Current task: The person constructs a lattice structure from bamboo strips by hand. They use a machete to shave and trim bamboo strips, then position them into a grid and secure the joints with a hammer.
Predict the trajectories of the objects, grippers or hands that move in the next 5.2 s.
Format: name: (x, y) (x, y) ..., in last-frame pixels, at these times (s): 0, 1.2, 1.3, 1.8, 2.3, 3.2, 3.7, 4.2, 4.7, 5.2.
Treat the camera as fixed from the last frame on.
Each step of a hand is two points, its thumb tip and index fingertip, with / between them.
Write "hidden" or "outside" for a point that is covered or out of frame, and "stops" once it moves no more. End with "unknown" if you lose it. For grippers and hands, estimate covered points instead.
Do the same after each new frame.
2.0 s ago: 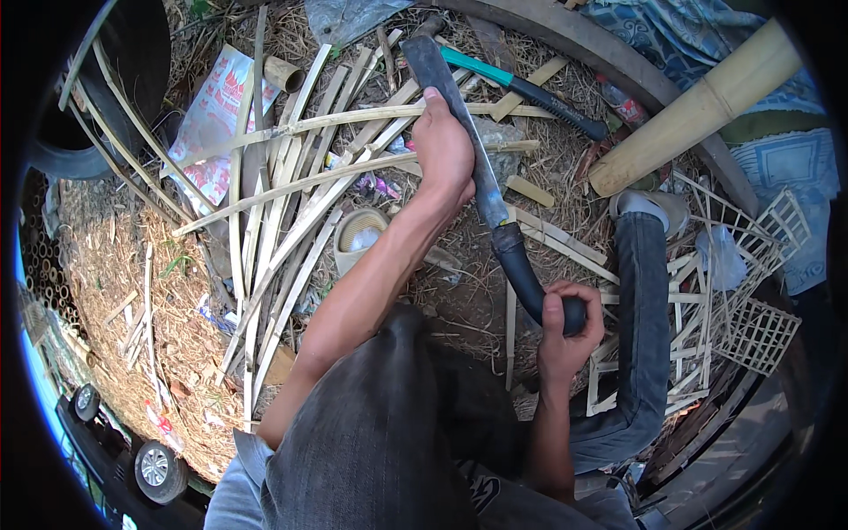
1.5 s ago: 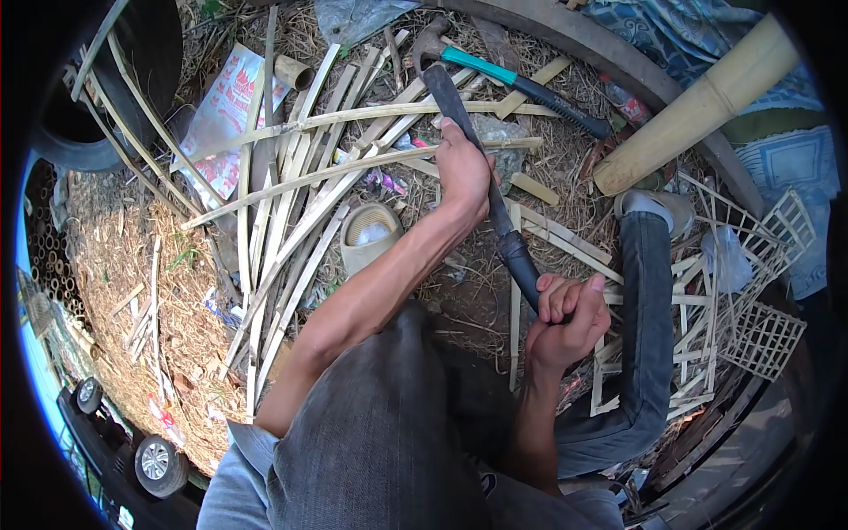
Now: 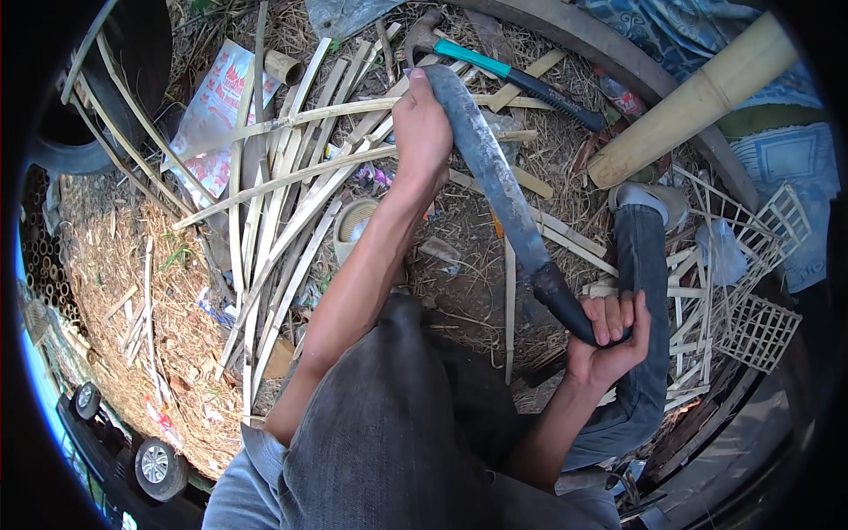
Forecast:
machete with black handle: (510, 212) (638, 208) (633, 205) (634, 192) (618, 157) (682, 156) (741, 160) (656, 257) (658, 245) (609, 232)
left hand: (402, 70)/(453, 97) (611, 216)/(601, 141) (609, 202)/(605, 133) (597, 178)/(635, 134) (589, 152)/(612, 111) (748, 351)/(751, 262) (760, 305)/(783, 157) (526, 226)/(531, 176) (464, 147)/(470, 120) (518, 180)/(503, 146)
right hand: (648, 295)/(633, 323) (794, 170)/(778, 189) (794, 174)/(779, 187) (769, 120)/(761, 132) (743, 59)/(732, 71) (701, 141)/(677, 142) (726, 109)/(685, 130) (807, 259)/(786, 272) (822, 246)/(803, 266) (769, 204)/(742, 208)

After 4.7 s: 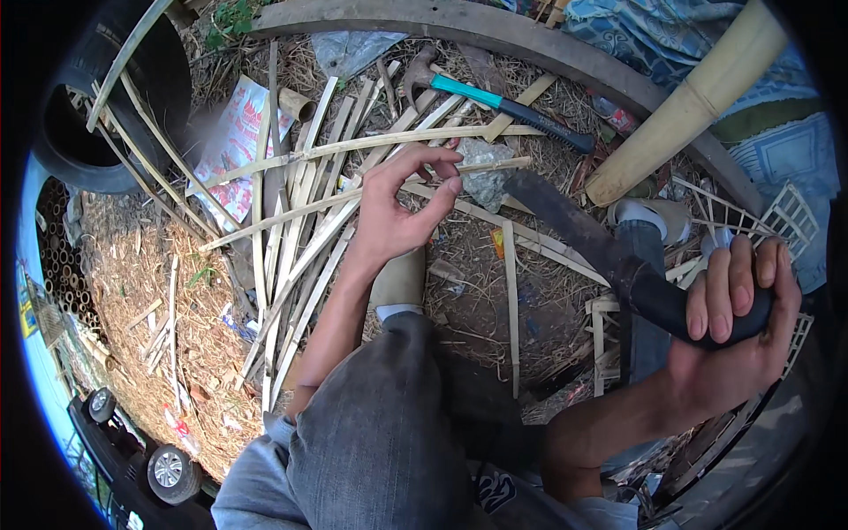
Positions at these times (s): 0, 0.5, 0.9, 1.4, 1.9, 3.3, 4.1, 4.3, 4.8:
machete with black handle: (612, 260) (575, 250) (568, 267) (433, 96) (524, 177) (529, 163) (528, 143) (480, 131) (574, 127)
claw hammer with teal and black handle: (494, 101) (494, 101) (494, 101) (494, 101) (505, 119) hidden hidden hidden hidden
left hand: (452, 181)/(455, 157) (499, 208)/(487, 177) (502, 210)/(516, 221) (432, 124)/(437, 98) (503, 188)/(530, 173) (506, 180)/(516, 169) (505, 162)/(511, 159) (465, 155)/(479, 138) (544, 148)/(540, 138)
right hand: (792, 244)/(768, 267) (733, 209)/(703, 217) (709, 301)/(693, 315) (556, 176)/(564, 162) (538, 161)/(560, 163) (596, 514)/(553, 500) (593, 509)/(555, 486) (603, 503)/(552, 493) outside/(597, 507)

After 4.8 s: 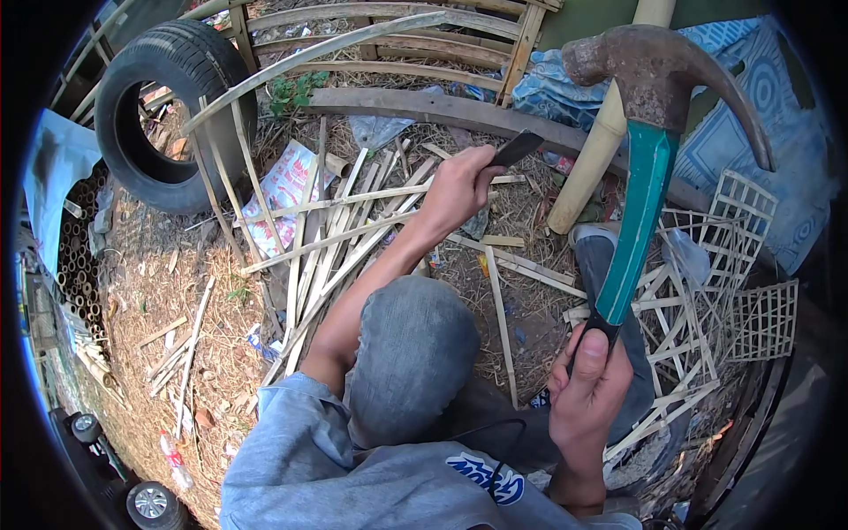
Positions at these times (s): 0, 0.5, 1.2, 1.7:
claw hammer with teal and black handle: (633, 238) (567, 228) (571, 228) (693, 246)
right hand: (593, 330)/(571, 348) (571, 318)/(557, 342) (578, 328)/(562, 353) (653, 360)/(606, 368)

